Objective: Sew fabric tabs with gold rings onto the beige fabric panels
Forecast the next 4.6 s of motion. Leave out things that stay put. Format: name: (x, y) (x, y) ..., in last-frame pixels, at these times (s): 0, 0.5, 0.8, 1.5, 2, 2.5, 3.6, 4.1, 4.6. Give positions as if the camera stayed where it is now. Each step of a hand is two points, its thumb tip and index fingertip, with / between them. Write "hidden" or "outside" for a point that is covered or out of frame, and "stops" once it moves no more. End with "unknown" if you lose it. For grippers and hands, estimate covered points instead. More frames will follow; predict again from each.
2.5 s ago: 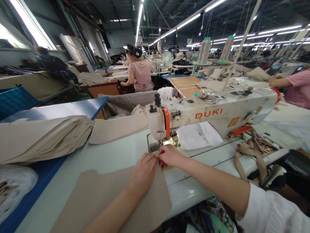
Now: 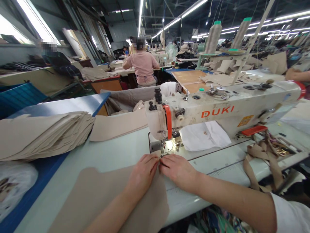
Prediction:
beige fabric panel: (114, 198) (125, 181) (127, 175) (127, 175) (123, 181) (122, 183) (125, 180) (121, 181) (124, 175)
beige tab with gold ring: (160, 161) (165, 148) (164, 147) (164, 147) (165, 147) (165, 152) (165, 152) (165, 151) (164, 147)
left hand: (158, 162)/(162, 162) (164, 151)/(167, 151) (164, 148)/(167, 148) (163, 147)/(166, 147) (163, 147)/(166, 148) (165, 152)/(166, 155) (165, 151)/(165, 154) (164, 154)/(167, 154) (164, 150)/(167, 150)
right hand: (162, 171)/(162, 169) (167, 160)/(166, 158) (167, 156)/(166, 155) (166, 155)/(166, 154) (166, 156)/(165, 154) (167, 165)/(167, 163) (167, 165)/(167, 164) (166, 163)/(165, 160) (167, 156)/(165, 155)

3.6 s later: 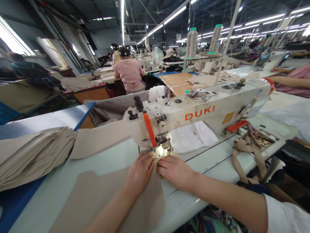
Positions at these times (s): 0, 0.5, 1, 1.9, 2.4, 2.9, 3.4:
beige fabric panel: (112, 199) (109, 202) (112, 194) (114, 195) (113, 194) (114, 192) (112, 196)
beige tab with gold ring: (156, 161) (156, 159) (155, 154) stops
left hand: (156, 159)/(157, 163) (155, 163)/(158, 162) (154, 158)/(158, 157) (153, 159)/(156, 154) stops
right hand: (159, 174)/(159, 172) (158, 172)/(157, 169) (159, 164)/(157, 163) stops

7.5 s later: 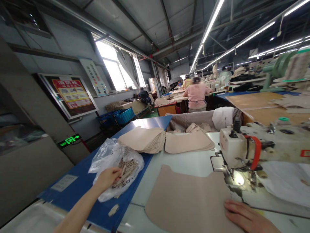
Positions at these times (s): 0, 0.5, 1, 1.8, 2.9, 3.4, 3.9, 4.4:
beige fabric panel: hidden (190, 188) (196, 180) (189, 189) stops
small beige fabric tab: (121, 172) (165, 175) (220, 179) (220, 179) (242, 199) (246, 203) (239, 207) (241, 217)
small gold ring: hidden hidden hidden (306, 191) (254, 202) (252, 205) (245, 209) (242, 212)

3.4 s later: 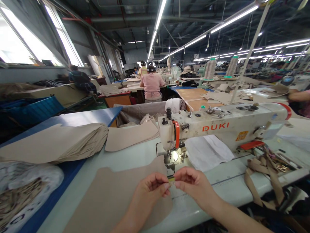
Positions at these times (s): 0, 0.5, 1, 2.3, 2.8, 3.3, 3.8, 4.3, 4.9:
beige fabric panel: (121, 194) (121, 194) (121, 194) (121, 194) (121, 194) (125, 197) (128, 202) stops
small beige fabric tab: (170, 183) (166, 189) (166, 197) (167, 190) (168, 189) (168, 174) (167, 168) stops
small gold ring: (174, 183) (170, 188) (167, 192) (170, 189) (171, 189) (172, 175) (169, 168) (169, 167) hidden
left hand: (173, 185)/(168, 186) (168, 186)/(168, 186) (164, 200)/(163, 198) (168, 192)/(165, 192) (167, 190)/(167, 192) (163, 175)/(165, 166) (164, 175)/(166, 171) (166, 170)/(168, 175) (166, 170)/(168, 175)
right hand: (174, 187)/(175, 180) (169, 187)/(172, 186) (167, 202)/(169, 194) (172, 192)/(173, 190) (173, 190)/(171, 193) (171, 175)/(173, 176) (170, 171)/(169, 173) (170, 169)/(169, 173) (172, 175)/(172, 175)

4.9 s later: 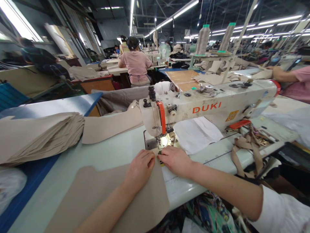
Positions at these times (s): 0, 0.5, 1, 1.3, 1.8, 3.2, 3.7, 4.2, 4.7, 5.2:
beige fabric panel: (110, 198) (112, 195) (111, 193) (112, 192) (113, 192) (112, 193) (111, 196) (110, 196) (120, 175) (120, 171)
left hand: (154, 157)/(156, 162) (154, 157)/(156, 161) (157, 158)/(158, 162) (157, 158)/(158, 162) (157, 158)/(159, 162) (158, 158)/(159, 161) (157, 159)/(159, 160) (156, 159)/(159, 160) (159, 146)/(161, 147) (158, 144)/(161, 145)
right hand: (160, 161)/(161, 161) (165, 175)/(163, 173) (160, 175)/(160, 175) (160, 174)/(160, 175) (160, 175)/(160, 175) (159, 172)/(159, 171) (159, 169)/(158, 167) (160, 169)/(159, 167) (162, 155)/(162, 154) (162, 151)/(161, 152)

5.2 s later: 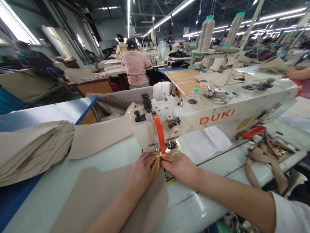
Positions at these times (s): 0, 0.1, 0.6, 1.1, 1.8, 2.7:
left hand: (158, 158)/(161, 159) (158, 158)/(161, 159) (157, 158)/(161, 159) (158, 162)/(161, 158) stops
right hand: (164, 166)/(162, 166) (163, 166)/(162, 166) (162, 166)/(161, 165) (163, 172)/(162, 172) stops

